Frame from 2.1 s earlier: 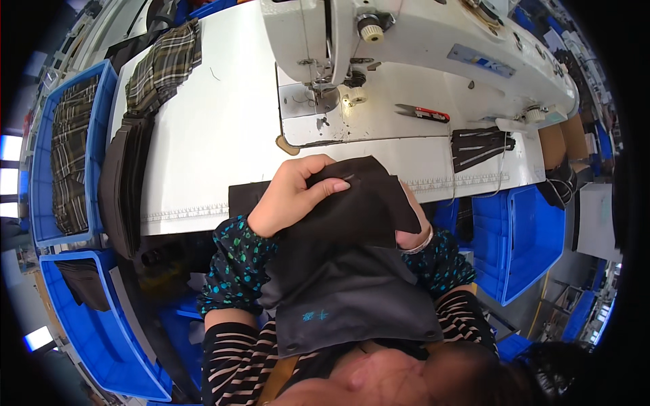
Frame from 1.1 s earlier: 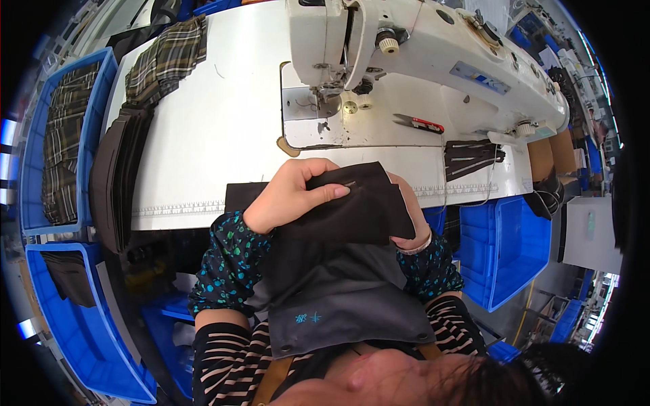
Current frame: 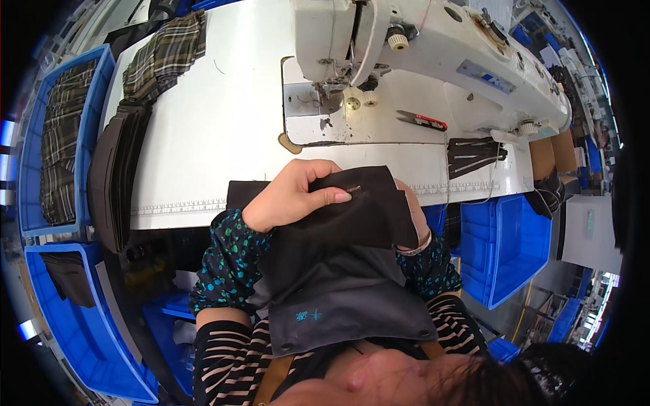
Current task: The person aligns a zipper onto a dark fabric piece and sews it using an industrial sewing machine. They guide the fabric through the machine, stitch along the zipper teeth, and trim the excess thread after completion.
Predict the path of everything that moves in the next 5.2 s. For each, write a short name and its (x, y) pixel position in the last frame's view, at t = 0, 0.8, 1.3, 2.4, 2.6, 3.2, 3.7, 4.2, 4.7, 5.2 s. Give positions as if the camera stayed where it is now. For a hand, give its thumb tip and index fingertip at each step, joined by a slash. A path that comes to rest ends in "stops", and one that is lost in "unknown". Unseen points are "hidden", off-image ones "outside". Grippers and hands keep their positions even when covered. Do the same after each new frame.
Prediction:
dark fabric panel with sewn-in zipper: (335, 206) (318, 201) (316, 194) (499, 232) hidden hidden hidden hidden hidden hidden
dark brown zipper: hidden hidden hidden hidden hidden (526, 177) (427, 151) (466, 182) (379, 216) (383, 220)
red and black thread snips: (422, 121) (422, 121) (422, 121) (422, 121) (422, 121) (422, 121) (431, 111) (461, 107) stops
left hand: (346, 198)/(345, 194) (337, 175)/(340, 145) (331, 174)/(336, 145) (300, 180)/(300, 160) (299, 182)/(299, 163) (311, 189)/(312, 170) (319, 191)/(314, 165) (300, 115)/(289, 86) (224, 53)/(216, 46) (187, 56)/(159, 61)
right hand: (388, 183)/(356, 176) (381, 177)/(362, 160) (372, 179)/(369, 153) (515, 239)/(520, 237) (498, 190)/(499, 180) (529, 176)/(530, 159) (445, 130)/(445, 123) (472, 150)/(485, 136) (366, 201)/(361, 195) (373, 205)/(364, 197)

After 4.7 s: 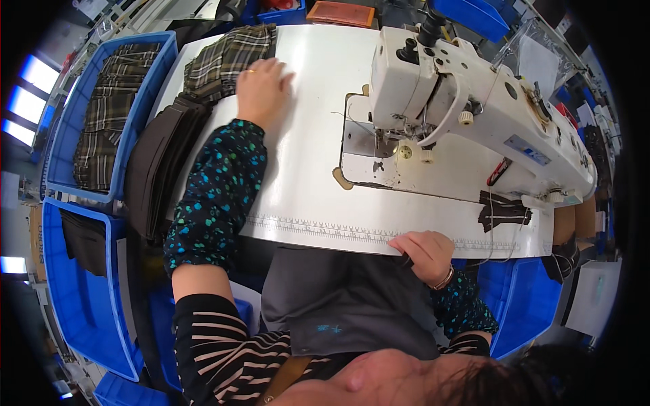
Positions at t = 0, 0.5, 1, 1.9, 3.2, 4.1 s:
dark brown zipper: (407, 261) (410, 265) (406, 267) (401, 285) (395, 231) (398, 223)
plaid fabric piece: hidden (228, 55) (224, 45) (297, 176) (379, 211) (382, 211)
left hand: (290, 75)/(283, 65) (252, 66)/(222, 64) (214, 28)/(218, 32) (296, 196)/(302, 180) (345, 189)/(365, 165) (358, 195)/(374, 165)
right hand: (398, 245)/(396, 239) (403, 250)/(397, 241) (402, 250)/(395, 240) (382, 266)/(391, 238) (381, 199)/(373, 178) (391, 186)/(386, 176)

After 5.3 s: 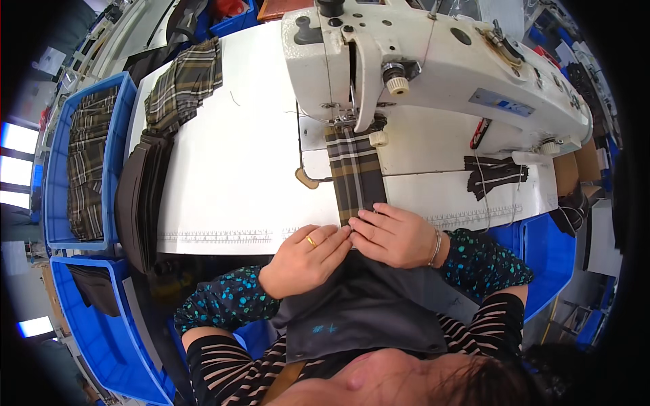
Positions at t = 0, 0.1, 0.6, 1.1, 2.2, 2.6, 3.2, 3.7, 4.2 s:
dark brown zipper: (386, 267) (387, 272) (369, 279) (362, 200) (354, 191) (352, 192) (348, 194) (350, 193) (353, 185)
plaid fabric piece: (355, 178) (357, 178) (357, 178) (368, 190) (367, 186) (364, 190) (365, 193) (364, 193) (367, 186)
left hand: (334, 255)/(348, 235) (333, 256)/(349, 239) (344, 201)/(338, 155) (345, 208)/(341, 159) (342, 209)/(347, 158) (340, 210)/(337, 157) (338, 208)/(332, 154) (334, 206)/(338, 156) (340, 198)/(337, 145)
right hand: (369, 247)/(360, 234) (369, 252)/(359, 236) (356, 261)/(357, 236) (360, 180)/(352, 168) (375, 191)/(363, 180) (358, 183)/(352, 150) (368, 211)/(355, 161) (372, 212)/(358, 160) (371, 199)/(366, 157)

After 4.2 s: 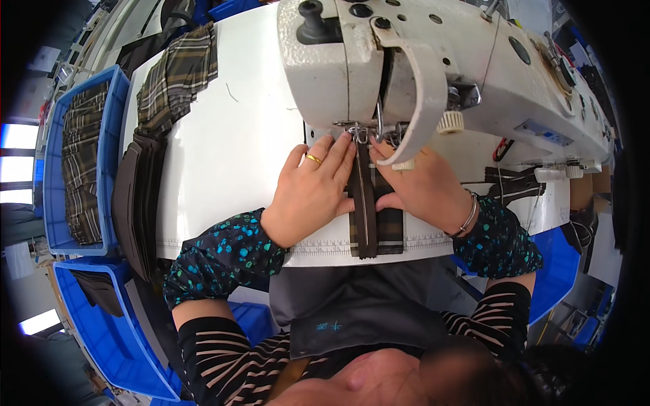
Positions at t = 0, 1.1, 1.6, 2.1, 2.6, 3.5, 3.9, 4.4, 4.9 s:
dark brown zipper: (365, 191) (357, 186) (358, 183) (359, 189) (359, 186) (354, 189) (355, 213) (359, 207) (357, 203)
plaid fabric piece: (379, 193) (381, 186) (381, 180) (380, 190) (381, 187) (376, 195) (384, 212) stops
dark fabric panel with slot: hidden hidden hidden hidden (130, 195) (295, 228) (322, 230) (330, 223) (328, 224)
left hand: (349, 204)/(348, 146) (350, 249)/(363, 233) (353, 252)/(364, 233) (254, 223)/(247, 201) (132, 204)/(129, 200) (322, 233)/(299, 239) (342, 165)/(329, 149) (343, 149)/(334, 128) (339, 170)/(350, 138)
right hand: (383, 207)/(380, 162) (371, 259)/(370, 244) (378, 246)/(381, 232) (373, 203)/(365, 162) (373, 201)/(365, 160) (365, 212)/(352, 166) (371, 209)/(374, 184) stops

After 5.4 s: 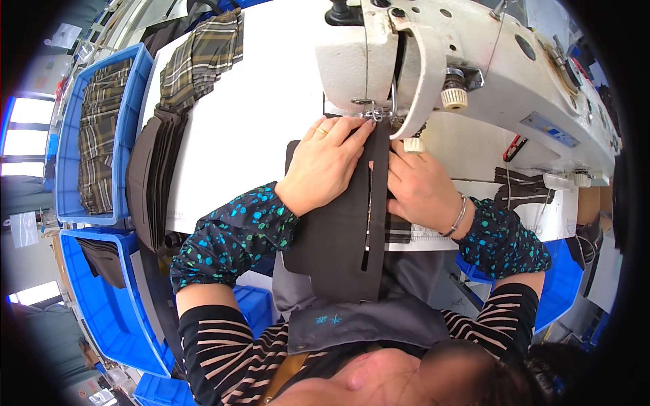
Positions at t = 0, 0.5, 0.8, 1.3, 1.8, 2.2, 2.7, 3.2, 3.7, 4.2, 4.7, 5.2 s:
dark brown zipper: (370, 193) (372, 182) (372, 182) (374, 183) (371, 182) (370, 179) (372, 179) (371, 176) (369, 170) (372, 172) stops
plaid fabric piece: (396, 203) (400, 198) (399, 198) (401, 194) (399, 196) (399, 184) (402, 193) (405, 191) (401, 176) stops
dark fabric panel with slot: (338, 208) (340, 191) (339, 187) (340, 186) (337, 185) (338, 183) (339, 182) (338, 174) stops
left hand: (356, 151)/(369, 124) (354, 137)/(356, 115) (354, 148)/(357, 123) (356, 160)/(363, 130) (352, 162)/(364, 135) (361, 169)/(363, 135) (363, 170)/(363, 130) (363, 233)/(371, 194) (342, 241)/(354, 227) (336, 232)/(348, 225) (347, 252)/(360, 230) (352, 258)/(372, 237)
right hand: (384, 199)/(378, 167) (385, 200)/(374, 161) (387, 201)/(374, 163) (389, 201)/(377, 162) (385, 202)/(373, 163) (396, 185)/(392, 157) (382, 190)/(378, 139) (388, 189)/(385, 149) (380, 255)/(377, 239) (384, 251)/(377, 234) (388, 253)/(386, 245) (380, 256)/(395, 259)

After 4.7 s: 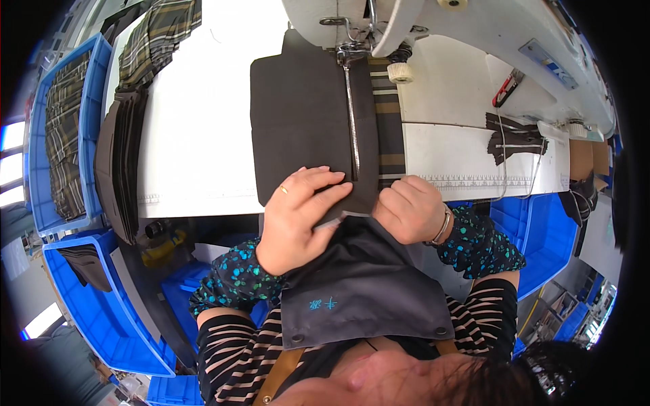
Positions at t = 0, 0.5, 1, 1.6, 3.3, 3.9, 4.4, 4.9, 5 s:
dark brown zipper: (351, 122) (353, 125) (353, 126) (354, 125) (366, 124) stops
dark fabric panel with slot: (314, 124) (314, 128) (314, 128) (315, 128) (323, 131) stops
left hand: (335, 212)/(346, 186) (341, 218)/(360, 192) (343, 220)/(361, 192) (359, 224)/(358, 193) (358, 151)/(354, 88) (361, 151)/(353, 88) (366, 150)/(343, 84) (360, 148)/(342, 83) (359, 147)/(341, 83)
right hand: (379, 210)/(377, 200) (371, 214)/(387, 216) (370, 213)/(386, 216) (362, 162)/(354, 117) unknown

